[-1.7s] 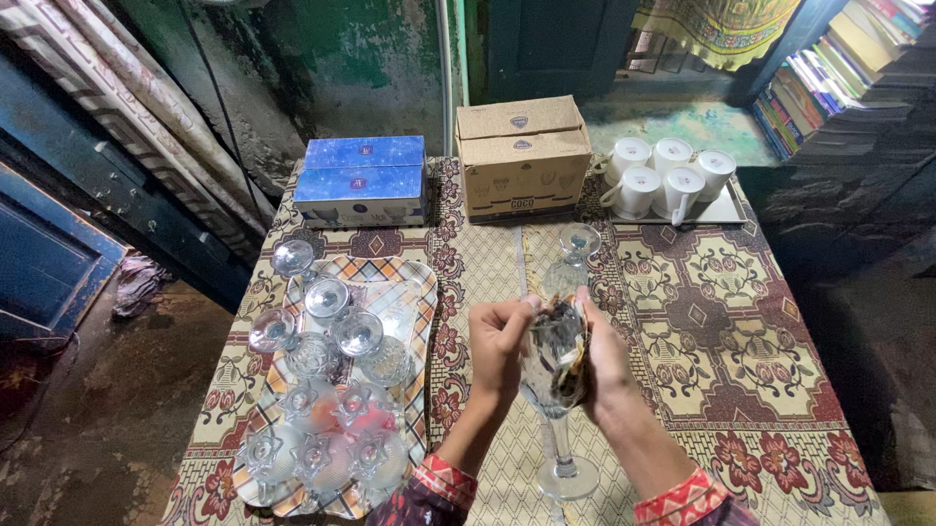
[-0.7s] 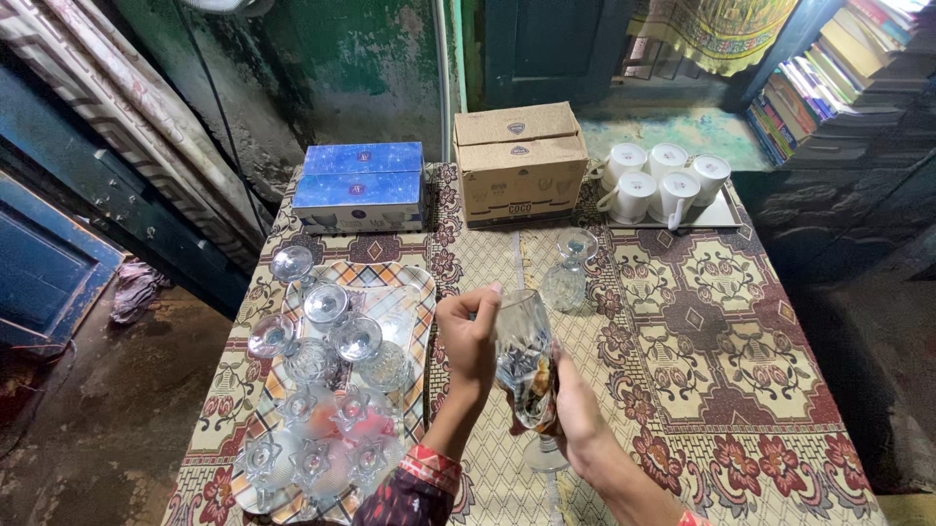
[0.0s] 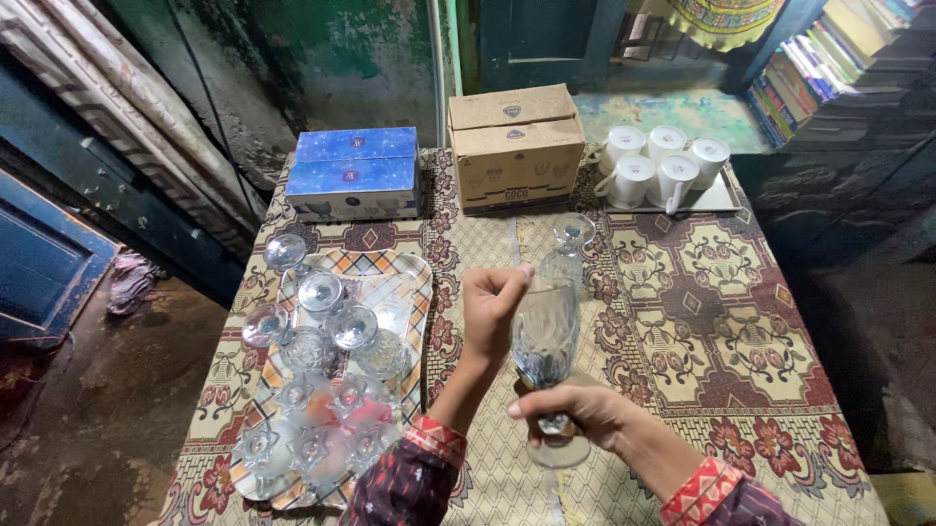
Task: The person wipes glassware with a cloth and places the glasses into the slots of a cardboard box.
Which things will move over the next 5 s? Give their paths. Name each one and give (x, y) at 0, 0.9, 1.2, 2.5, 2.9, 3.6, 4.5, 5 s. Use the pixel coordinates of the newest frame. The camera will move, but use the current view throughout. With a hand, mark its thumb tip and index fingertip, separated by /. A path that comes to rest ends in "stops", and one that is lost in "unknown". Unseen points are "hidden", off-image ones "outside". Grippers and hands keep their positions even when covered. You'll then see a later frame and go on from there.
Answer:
clear stemmed glass: (547, 362) (565, 330) (575, 320) (609, 333) (602, 333) (600, 351) (615, 348) (601, 321)
dark patterned cloth: (547, 406) (563, 378) (586, 375) (667, 398) (618, 387) (623, 410) (638, 379) (626, 391)
left hand: (528, 267)/(506, 309) (532, 247)/(516, 291) (533, 238)/(521, 284) (550, 250)/(557, 260) (585, 276)/(572, 307) (558, 264)/(563, 273) (606, 286)/(550, 245) (659, 305)/(589, 250)
right hand: (521, 411)/(523, 410) (559, 385)/(558, 374) (625, 386)/(584, 351) (642, 382)/(626, 393) (610, 390)/(604, 398) (610, 399)/(598, 404) (647, 354)/(627, 365) (639, 379)/(616, 379)

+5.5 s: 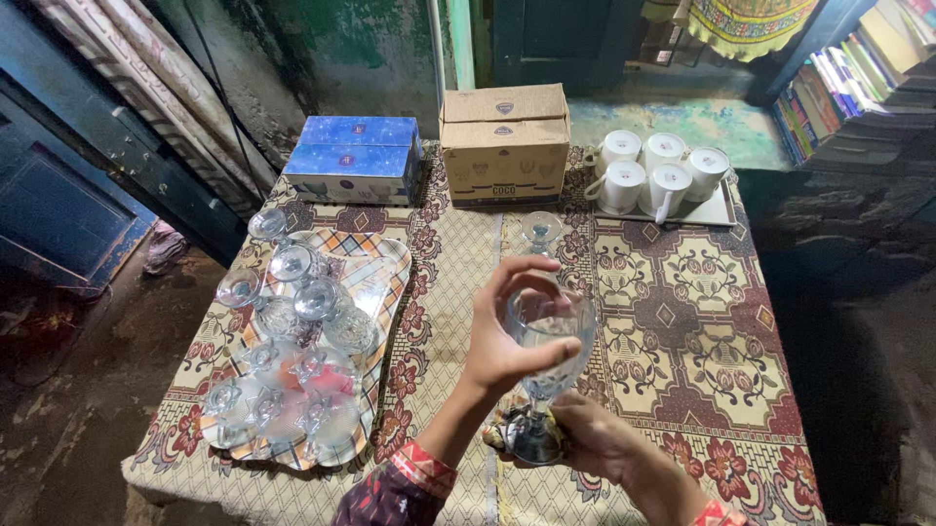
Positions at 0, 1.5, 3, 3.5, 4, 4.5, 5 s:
clear stemmed glass: (546, 358) (544, 347) (411, 260) (362, 221) (338, 228) (337, 235) (337, 239)
dark patterned cloth: (526, 430) (556, 420) (544, 369) stops
left hand: (576, 343)/(556, 264) (572, 344)/(537, 300) (363, 269)/(401, 265) (364, 282)/(391, 287) stops
right hand: (546, 391)/(520, 393) (549, 388)/(527, 399) (370, 266)/(373, 219) (344, 233)/(356, 207) (328, 239)/(326, 209) (328, 247)/(322, 219) (330, 254)/(325, 222)

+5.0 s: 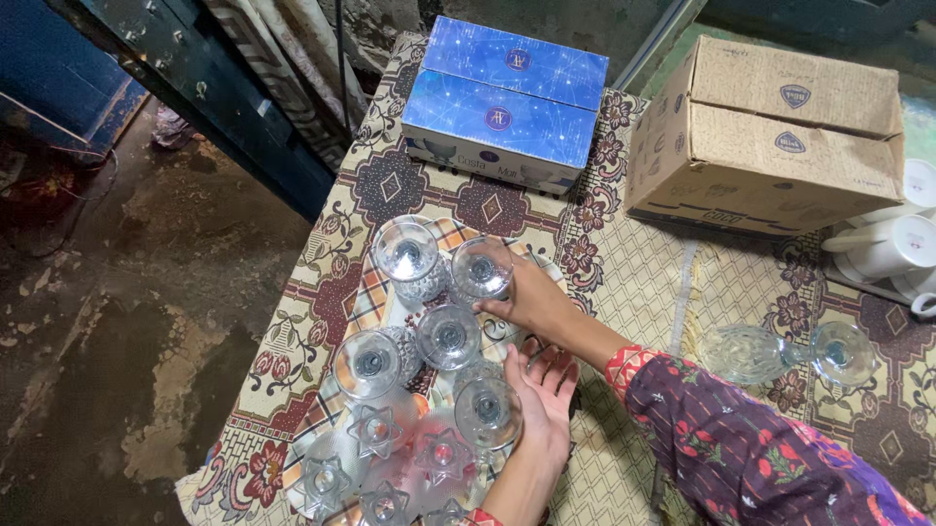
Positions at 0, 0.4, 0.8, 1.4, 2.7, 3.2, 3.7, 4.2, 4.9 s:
clear stemmed glass: (775, 355) (775, 355) (780, 363) (788, 373) (731, 507) outside outside outside outside
left hand: (509, 349)/(534, 342) (515, 357)/(540, 345) (559, 369)/(579, 360) (653, 415)/(670, 408) (723, 475)/(724, 519) outside outside outside outside
right hand: (477, 314)/(472, 255) (507, 306)/(510, 250) (755, 312)/(783, 276) (833, 394)/(861, 368) outside outside outside outside outside

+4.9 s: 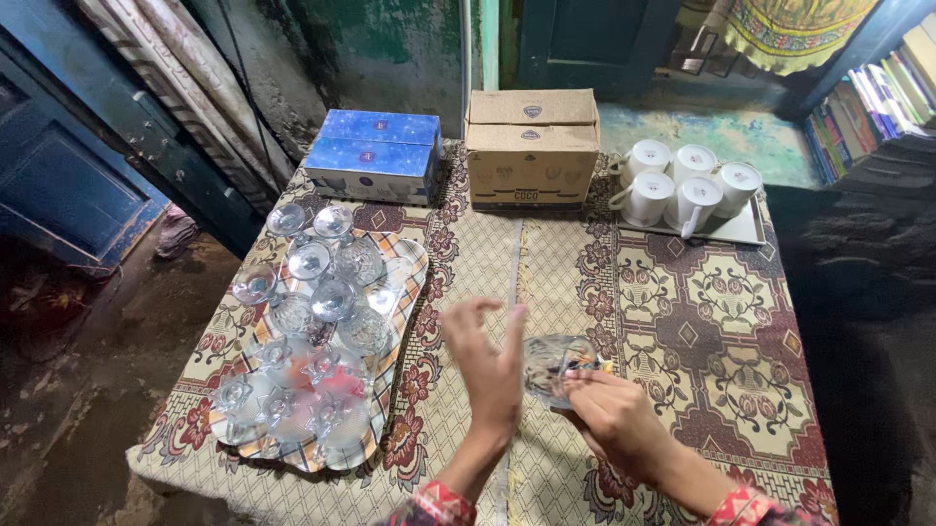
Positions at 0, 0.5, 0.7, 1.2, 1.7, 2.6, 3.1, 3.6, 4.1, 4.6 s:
clear stemmed glass: (556, 371) (523, 385) (532, 384) (541, 372) (532, 351) (544, 343) (543, 335) (551, 340) (547, 353) (554, 356)
dark patterned cloth: (573, 371) (534, 388) (542, 388) (548, 379) (541, 377) (550, 354) (544, 349) (551, 353) (553, 362) (558, 364)
left hand: (523, 309)/(502, 313) (511, 345)/(523, 346) (521, 344)/(531, 346) (535, 342)/(539, 345) (522, 314)/(530, 322) (538, 309)/(541, 310) (541, 305)/(544, 306) (543, 302)/(548, 314) (531, 307)/(546, 316) (539, 312)/(551, 325)
right hand: (559, 407)/(570, 408) (561, 447)/(558, 435) (583, 441)/(564, 423) (567, 436)/(543, 387) (548, 425)/(542, 395) (546, 405)/(536, 383) (556, 396)/(547, 387) (573, 400)/(557, 384) (561, 418)/(552, 374) (562, 415)/(552, 394)

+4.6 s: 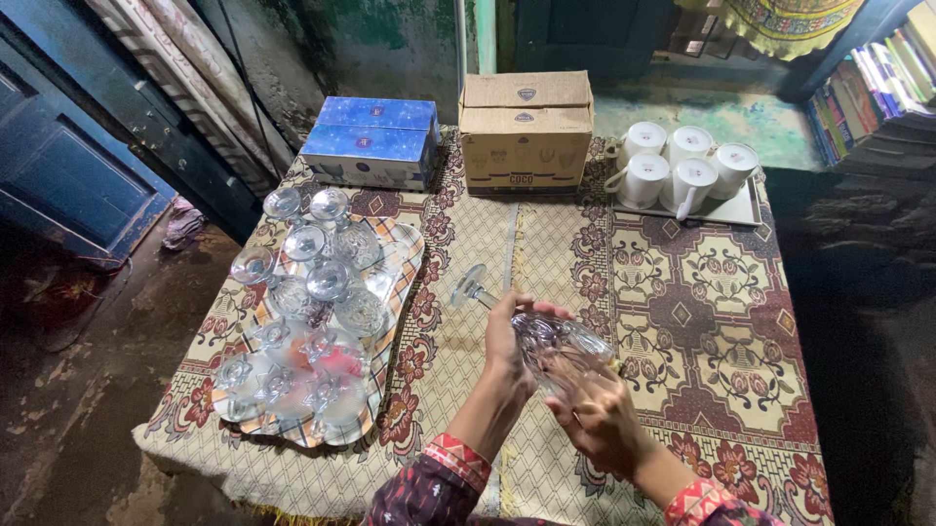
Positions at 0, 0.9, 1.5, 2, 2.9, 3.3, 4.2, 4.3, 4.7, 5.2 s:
dark patterned cloth: (546, 345) (538, 352) (545, 358) (552, 362) (549, 365) (551, 363) (546, 377) (546, 374) (545, 376) (545, 381)
right hand: (548, 393)/(539, 374) (551, 402)/(551, 421) (553, 410)/(538, 375) (564, 418)/(553, 381) (567, 408)/(556, 401) (567, 420)/(552, 409) (557, 438)/(540, 363) (546, 444)/(540, 362) (564, 426)/(553, 358) (548, 429)/(553, 345)

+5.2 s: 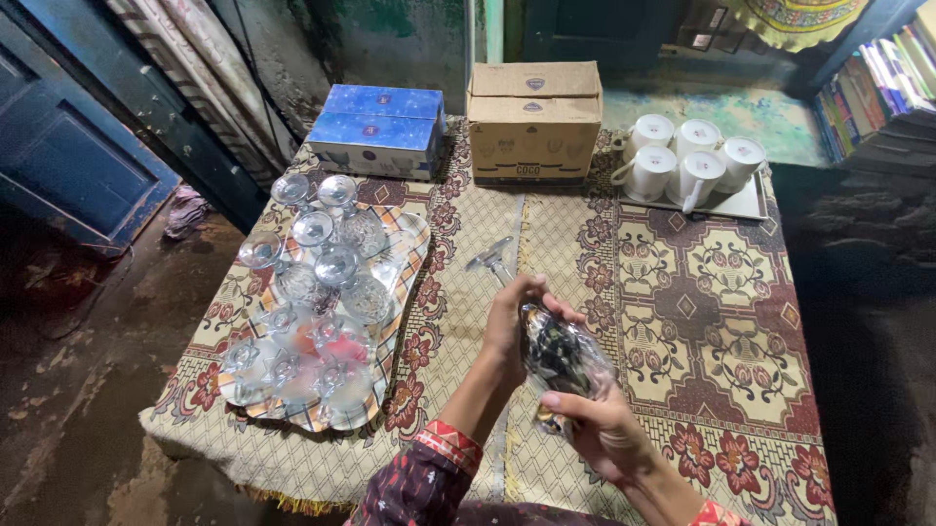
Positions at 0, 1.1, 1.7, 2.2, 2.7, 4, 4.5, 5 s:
dark patterned cloth: (553, 359) (548, 334) (544, 333) (540, 350) (546, 354) (533, 362) (538, 356) (533, 354)
left hand: (538, 278)/(547, 302) (528, 277)/(537, 294) (530, 281)/(543, 292) (522, 287)/(529, 300) (520, 283)/(531, 297) (511, 302)/(526, 311) (514, 295)/(524, 304) (514, 295)/(527, 306)
right hand: (556, 404)/(561, 326) (548, 388)/(546, 353) (553, 396)/(548, 377) (549, 379)/(534, 372) (565, 370)/(545, 389) (543, 387)/(544, 410) (537, 401)/(537, 388) (545, 378)/(535, 384)

